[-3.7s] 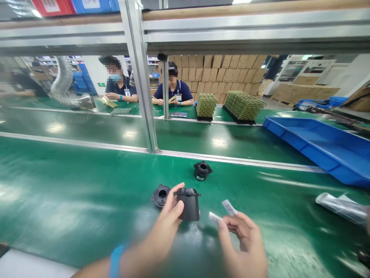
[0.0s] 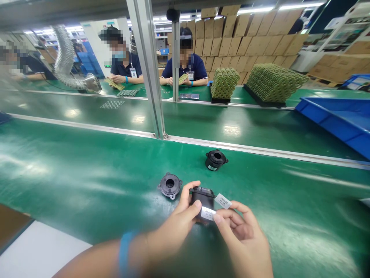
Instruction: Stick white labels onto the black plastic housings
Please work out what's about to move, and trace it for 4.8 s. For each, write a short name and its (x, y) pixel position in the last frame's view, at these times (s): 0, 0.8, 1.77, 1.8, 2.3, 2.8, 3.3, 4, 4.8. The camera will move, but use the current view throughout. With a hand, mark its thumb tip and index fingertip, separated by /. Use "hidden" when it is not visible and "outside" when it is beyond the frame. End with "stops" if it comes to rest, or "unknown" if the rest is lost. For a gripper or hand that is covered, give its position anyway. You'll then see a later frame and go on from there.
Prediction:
black plastic housing: (203, 204) (202, 204) (202, 204) (202, 204) (202, 204) (202, 204) (201, 203) (198, 203) (206, 214)
small white label: (208, 214) (208, 214) (209, 214) (209, 214) (208, 214) (209, 214) (210, 215) (199, 215) (205, 224)
small white label: (223, 201) (223, 202) (224, 202) (224, 203) (224, 202) (224, 202) (223, 201) (228, 196) (222, 192)
left hand: (202, 199)/(198, 184) (200, 201)/(199, 185) (201, 200)/(199, 185) (200, 200)/(199, 185) (200, 200)/(199, 185) (201, 200)/(199, 184) (207, 209)/(199, 184) (203, 205)/(193, 183) (196, 197)/(203, 194)
right hand: (216, 214)/(225, 204) (218, 212)/(227, 205) (216, 213)/(226, 205) (216, 213)/(226, 205) (217, 214)/(227, 206) (216, 212)/(226, 206) (216, 214)/(226, 205) (225, 209)/(230, 200) (223, 212)/(224, 197)

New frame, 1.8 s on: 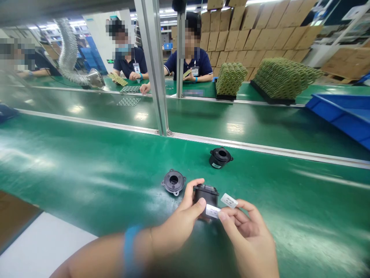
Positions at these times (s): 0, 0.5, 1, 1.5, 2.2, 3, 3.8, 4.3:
black plastic housing: (206, 202) (206, 201) (206, 202) (205, 200) (202, 201) (210, 212) (212, 201) (209, 204)
small white label: (213, 212) (213, 211) (213, 211) (214, 212) (204, 212) (209, 221) (208, 209) (208, 210)
small white label: (229, 201) (229, 201) (229, 201) (228, 199) (233, 194) (227, 190) (237, 183) (236, 184)
left hand: (205, 198)/(203, 182) (205, 198)/(203, 182) (206, 197)/(203, 182) (211, 206)/(203, 182) (208, 203)/(197, 180) (201, 194)/(207, 191) (207, 193)/(211, 181) (218, 229)/(213, 182)
right hand: (221, 211)/(231, 203) (221, 212)/(231, 204) (221, 210)/(230, 204) (220, 212)/(231, 203) (231, 208)/(235, 198) (228, 210)/(228, 195) (228, 206)/(235, 187) (227, 205)/(234, 187)

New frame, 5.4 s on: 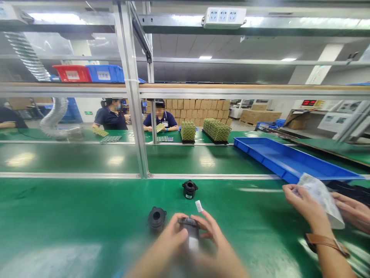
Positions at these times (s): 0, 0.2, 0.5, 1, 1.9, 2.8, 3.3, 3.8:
black plastic housing: (189, 232) (189, 223) (190, 215) (178, 192) (174, 190) (173, 191) (174, 187) (169, 185)
small white label: (193, 243) (192, 234) (191, 222) (178, 198) (176, 196) (173, 196) (172, 194) (171, 192)
small white label: (199, 205) (215, 201) (223, 210) (217, 211) (193, 176) (189, 177) (200, 175) (202, 181)
left hand: (189, 228)/(189, 218) (193, 235)/(186, 212) (186, 210)/(183, 198) (176, 191)/(175, 179) (173, 190)/(175, 182) (172, 189)/(175, 181) (169, 188)/(167, 177) (157, 236)/(156, 197)
right hand: (196, 251)/(202, 212) (211, 236)/(216, 209) (219, 228)/(223, 215) (216, 229)/(219, 215) (191, 185)/(194, 178) (190, 186)/(191, 179) (186, 198)/(198, 175) (202, 193)/(206, 183)

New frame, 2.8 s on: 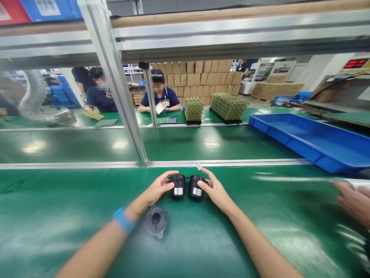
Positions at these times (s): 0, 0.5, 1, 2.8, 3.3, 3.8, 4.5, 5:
black plastic housing: (178, 186) (180, 180) (174, 178) stops
black plastic housing: (156, 221) (155, 223) (155, 225) hidden (189, 238) (184, 233) (175, 220) (177, 222)
black plastic housing: (197, 188) (206, 182) (200, 181) stops
small white label: (199, 167) (213, 165) (219, 175) hidden (192, 198) (190, 201) (199, 219) (186, 229)
left hand: (178, 184)/(181, 172) (174, 181)/(172, 167) (159, 245)/(157, 194) unknown
right hand: (200, 180)/(202, 169) (196, 193)/(211, 164) (218, 192)/(223, 178) unknown

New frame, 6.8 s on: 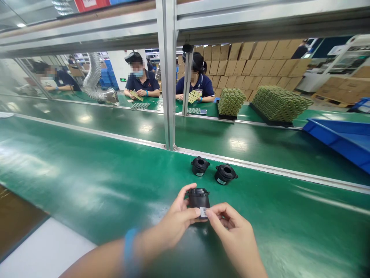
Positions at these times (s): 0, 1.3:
right hand: (208, 211)/(209, 217) (209, 214)/(205, 203)

